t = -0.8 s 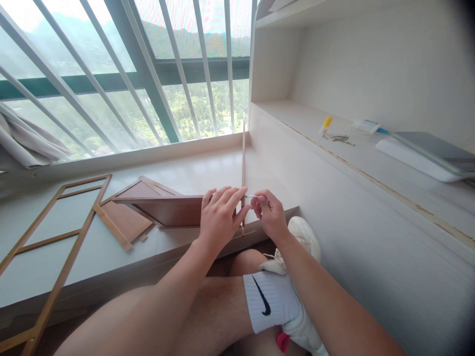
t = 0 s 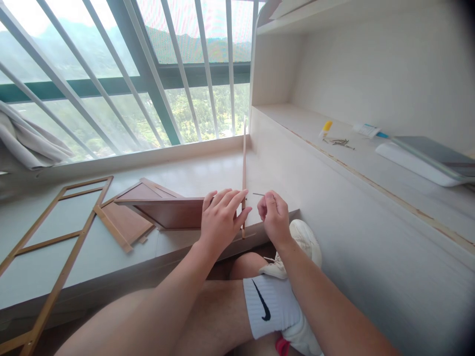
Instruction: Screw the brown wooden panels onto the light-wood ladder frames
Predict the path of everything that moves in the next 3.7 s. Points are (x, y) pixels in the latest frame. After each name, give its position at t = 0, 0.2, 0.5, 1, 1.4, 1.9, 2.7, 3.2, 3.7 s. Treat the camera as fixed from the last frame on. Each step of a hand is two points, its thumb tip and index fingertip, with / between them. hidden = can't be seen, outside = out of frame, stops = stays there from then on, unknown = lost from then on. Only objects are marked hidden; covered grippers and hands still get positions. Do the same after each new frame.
right hand: (268, 194)/(265, 210) (265, 196)/(261, 211) (262, 199)/(256, 210) (261, 198)/(256, 210) (260, 197)/(263, 213) (262, 198)/(259, 212) (261, 198)/(263, 214) (269, 196)/(266, 211) (261, 200)/(255, 210)

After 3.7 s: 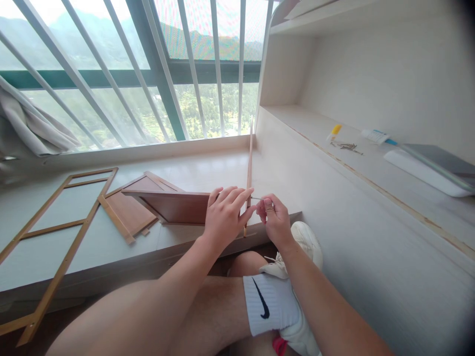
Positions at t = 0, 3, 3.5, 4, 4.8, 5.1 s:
small metal hex key: (258, 199) (268, 202) (265, 202) (265, 200) (259, 194) (258, 196)
dark brown wooden panel: (184, 207) (201, 205) (201, 205) (201, 205) (186, 206) (186, 207)
right hand: (267, 198)/(261, 208) (274, 197)/(264, 204) (273, 198)/(264, 204) (269, 199)/(262, 203) (268, 194)/(262, 199) (268, 193)/(262, 198)

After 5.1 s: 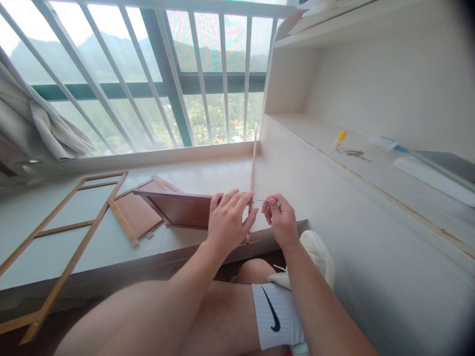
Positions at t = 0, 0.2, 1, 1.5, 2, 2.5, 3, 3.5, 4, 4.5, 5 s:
right hand: (271, 198)/(265, 204) (269, 199)/(264, 205) (268, 202)/(261, 205) (268, 201)/(266, 217) (272, 200)/(267, 212) (267, 202)/(262, 209) (268, 201)/(266, 217) (269, 201)/(267, 216) (267, 201)/(263, 213) stops

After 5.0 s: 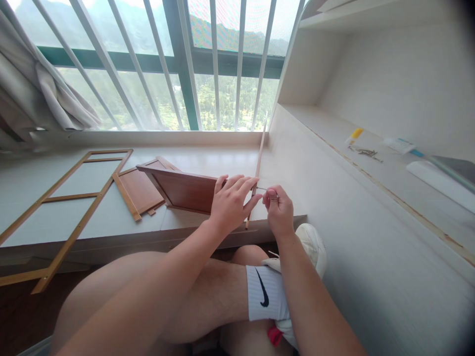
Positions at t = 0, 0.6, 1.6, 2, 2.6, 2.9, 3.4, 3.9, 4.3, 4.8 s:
right hand: (271, 190)/(265, 199) (270, 190)/(264, 199) (271, 190)/(266, 199) (271, 190)/(265, 199) (271, 191)/(266, 199) (271, 191)/(266, 200) (273, 189)/(269, 206) (277, 188)/(274, 204) (272, 190)/(267, 202) (271, 190)/(266, 201)

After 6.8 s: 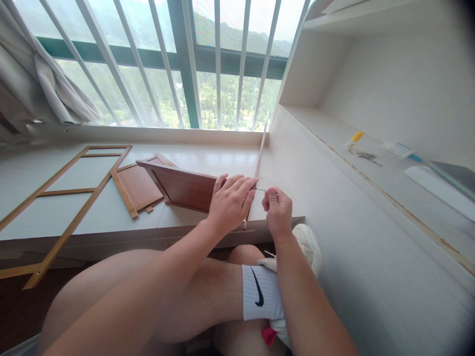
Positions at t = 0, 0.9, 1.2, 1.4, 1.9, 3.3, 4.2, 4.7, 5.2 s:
right hand: (272, 188)/(269, 205) (275, 191)/(264, 199) (276, 192)/(265, 196) (276, 190)/(266, 199) (278, 188)/(270, 194) (275, 189)/(265, 200) (277, 187)/(270, 201) (283, 187)/(274, 199) (275, 190)/(267, 194)

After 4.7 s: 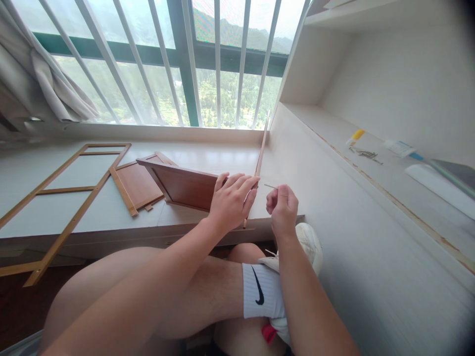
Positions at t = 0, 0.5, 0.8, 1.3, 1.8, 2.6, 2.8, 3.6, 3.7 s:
right hand: (283, 185)/(274, 197) (275, 187)/(267, 192) (276, 188)/(267, 191) (275, 188)/(267, 201) (280, 187)/(275, 204) stops

